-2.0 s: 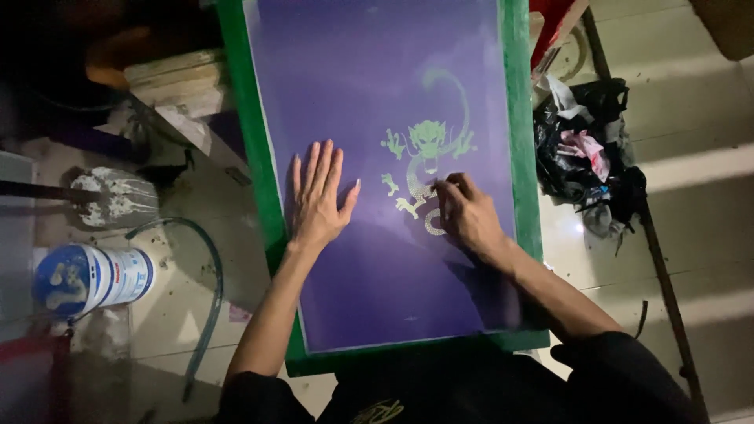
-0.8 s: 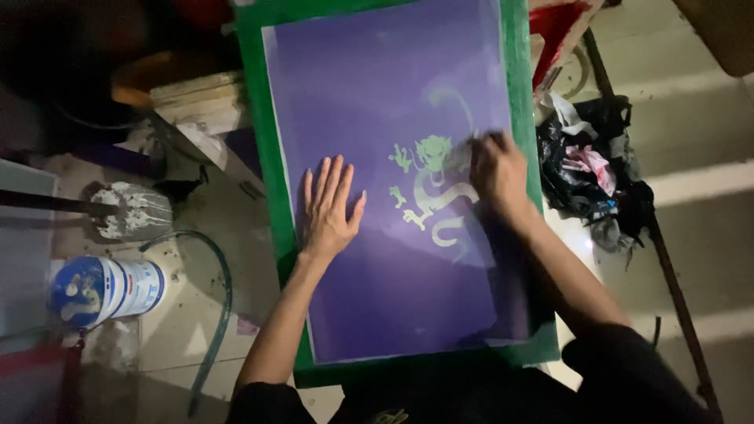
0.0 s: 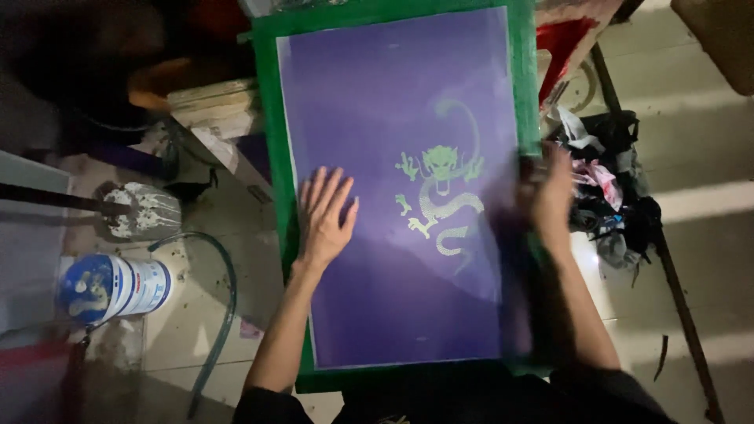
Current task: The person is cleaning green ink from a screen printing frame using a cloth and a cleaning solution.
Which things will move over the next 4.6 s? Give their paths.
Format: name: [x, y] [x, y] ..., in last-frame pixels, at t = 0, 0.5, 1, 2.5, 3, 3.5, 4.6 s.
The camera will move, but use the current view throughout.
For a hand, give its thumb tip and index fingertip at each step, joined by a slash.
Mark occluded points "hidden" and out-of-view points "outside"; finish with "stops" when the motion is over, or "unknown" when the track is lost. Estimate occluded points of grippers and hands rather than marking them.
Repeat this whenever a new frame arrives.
green-framed purple screen with dragon design: [403, 191] [404, 192] [399, 169] [396, 136] [382, 171] [389, 149] [351, 215]
left hand: [355, 200]/[348, 176] [269, 191]/[269, 193] [229, 197]/[233, 190] unknown
right hand: [541, 160]/[530, 153] [529, 173]/[527, 190] [571, 160]/[555, 166] [538, 151]/[525, 155] [511, 169]/[498, 154] [491, 162]/[498, 148] [473, 191]/[490, 142]

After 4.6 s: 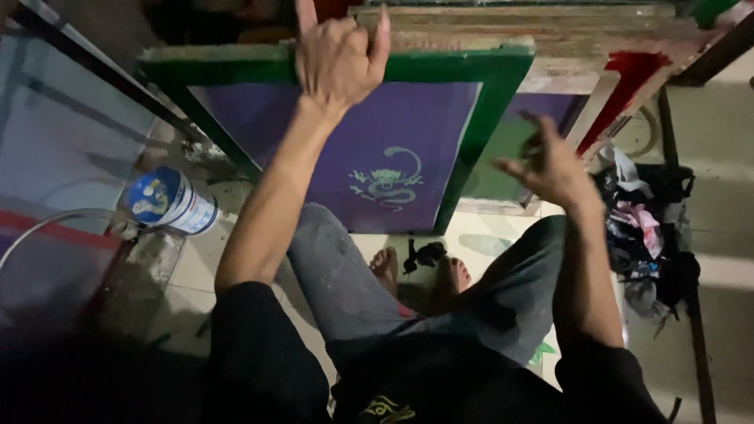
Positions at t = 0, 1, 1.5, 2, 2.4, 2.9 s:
green-framed purple screen with dragon design: [351, 153] [344, 180] [339, 178] [301, 186] [239, 218] [181, 290]
left hand: [385, 22]/[360, 62] [344, 67]/[324, 64] [291, 77]/[280, 64] [251, 72]/[247, 58] [135, 114]/[147, 112] [37, 225]/[59, 234]
right hand: [496, 166]/[527, 115] [379, 98]/[394, 74] [328, 99]/[355, 60] [278, 107]/[271, 63] [222, 142]/[213, 99] [154, 211]/[136, 193]

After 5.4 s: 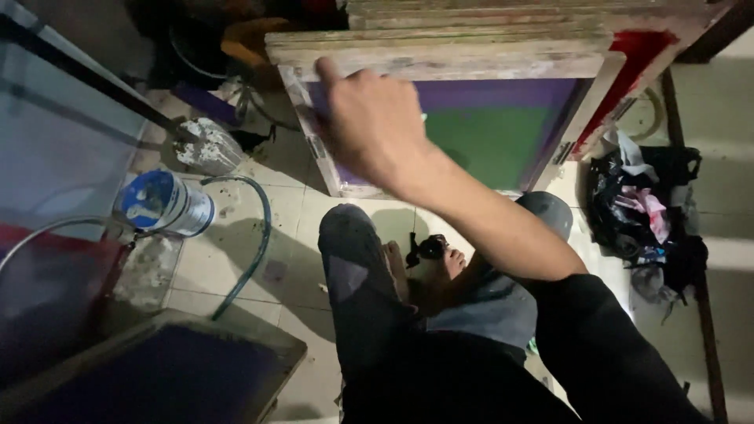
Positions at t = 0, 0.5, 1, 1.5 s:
small wad of cloth: [423, 118] [477, 124] [516, 128] [544, 131]
right hand: [320, 107]/[339, 77] [416, 87]/[435, 55] [416, 89]/[437, 56] [506, 98]/[514, 88]

